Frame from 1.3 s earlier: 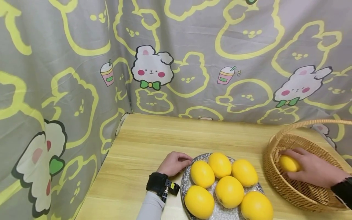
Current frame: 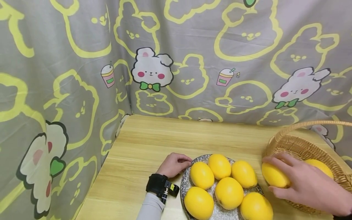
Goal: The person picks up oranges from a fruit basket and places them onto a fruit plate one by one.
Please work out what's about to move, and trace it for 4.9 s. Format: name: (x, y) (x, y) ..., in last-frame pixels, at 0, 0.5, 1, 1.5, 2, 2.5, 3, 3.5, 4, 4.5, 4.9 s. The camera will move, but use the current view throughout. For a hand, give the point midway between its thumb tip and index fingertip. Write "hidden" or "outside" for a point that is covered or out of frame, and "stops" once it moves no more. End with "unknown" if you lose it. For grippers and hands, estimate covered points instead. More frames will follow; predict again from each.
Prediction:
yellow-orange citrus fruit: (276, 174) (256, 194) (237, 206) (228, 214) (224, 217) (224, 217) (225, 216) stops
right hand: (268, 177) (248, 199) (231, 219) outside outside outside outside outside (251, 217) (268, 211) (274, 201)

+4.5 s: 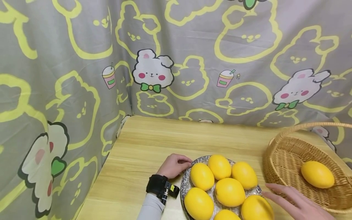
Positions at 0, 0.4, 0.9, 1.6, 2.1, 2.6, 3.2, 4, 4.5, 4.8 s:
right hand: (268, 213) (275, 203) (290, 187) (297, 180) (298, 172) (301, 168) (305, 165) (309, 170) stops

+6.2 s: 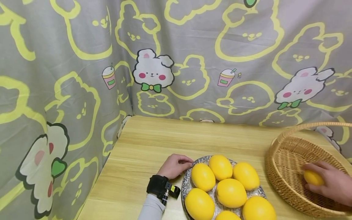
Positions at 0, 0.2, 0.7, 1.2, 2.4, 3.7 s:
yellow-orange citrus fruit: (316, 178) (314, 176) (310, 172) (300, 175) (225, 173) hidden
right hand: (309, 178) (307, 177) (302, 172) (291, 178) (219, 176) unknown

